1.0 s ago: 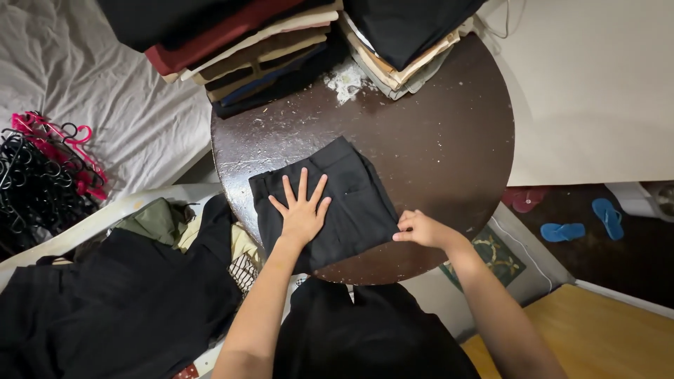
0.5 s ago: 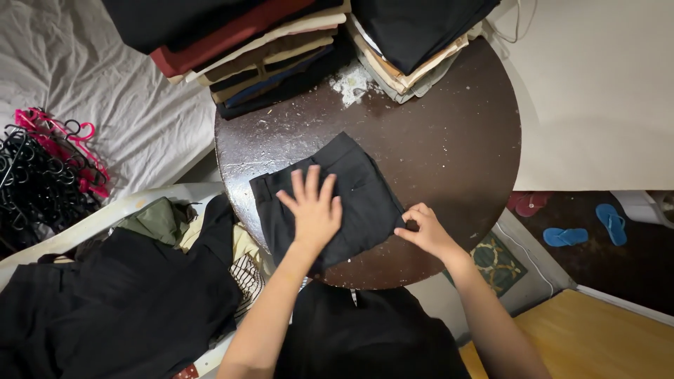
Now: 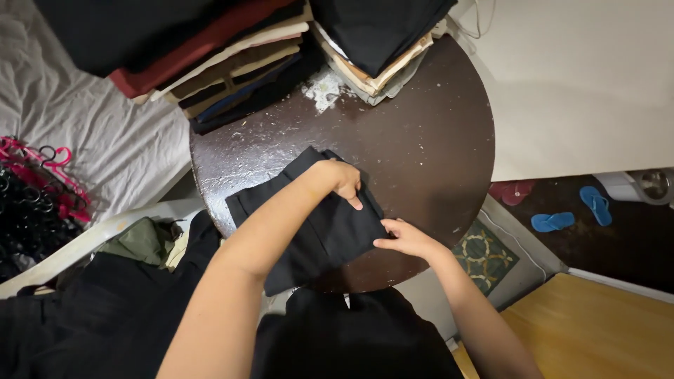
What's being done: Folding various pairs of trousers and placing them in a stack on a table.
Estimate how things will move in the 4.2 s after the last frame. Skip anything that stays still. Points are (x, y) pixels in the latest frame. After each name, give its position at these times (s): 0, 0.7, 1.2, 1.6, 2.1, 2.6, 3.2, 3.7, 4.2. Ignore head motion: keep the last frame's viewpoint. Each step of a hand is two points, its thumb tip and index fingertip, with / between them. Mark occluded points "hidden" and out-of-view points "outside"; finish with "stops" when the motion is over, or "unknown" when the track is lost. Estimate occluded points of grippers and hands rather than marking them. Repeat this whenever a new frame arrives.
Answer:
folded black pleated trousers: (307, 219) (310, 228) (311, 226) (313, 222) (307, 221) (309, 225) (146, 1) outside outside
left hand: (357, 211)/(356, 194) (360, 200)/(368, 188) (284, 232)/(271, 211) (237, 229)/(221, 226) (234, 226)/(259, 222) (232, 201)/(273, 194) outside outside outside
right hand: (375, 245)/(379, 235) (373, 236)/(384, 221) (327, 186)/(335, 159) (355, 159)/(362, 150) (343, 178)/(329, 189) (340, 150)/(314, 165) outside outside outside

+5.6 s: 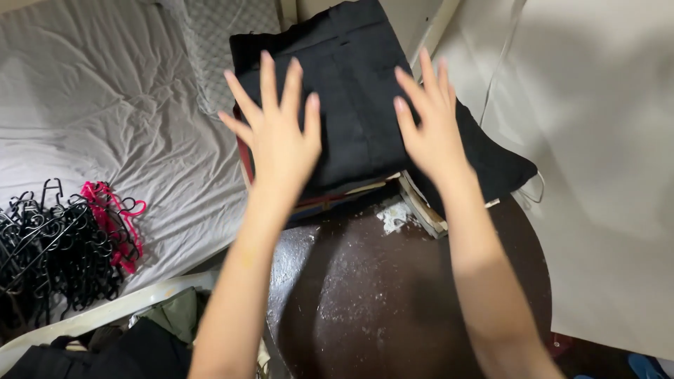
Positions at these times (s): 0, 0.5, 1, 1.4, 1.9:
loose black trousers: (126, 356) (126, 356) (126, 356) (126, 356) outside
left hand: (317, 101)/(299, 64) (325, 348)/(328, 334) outside outside outside
right hand: (398, 104)/(398, 75) (372, 339)/(361, 330) outside outside outside

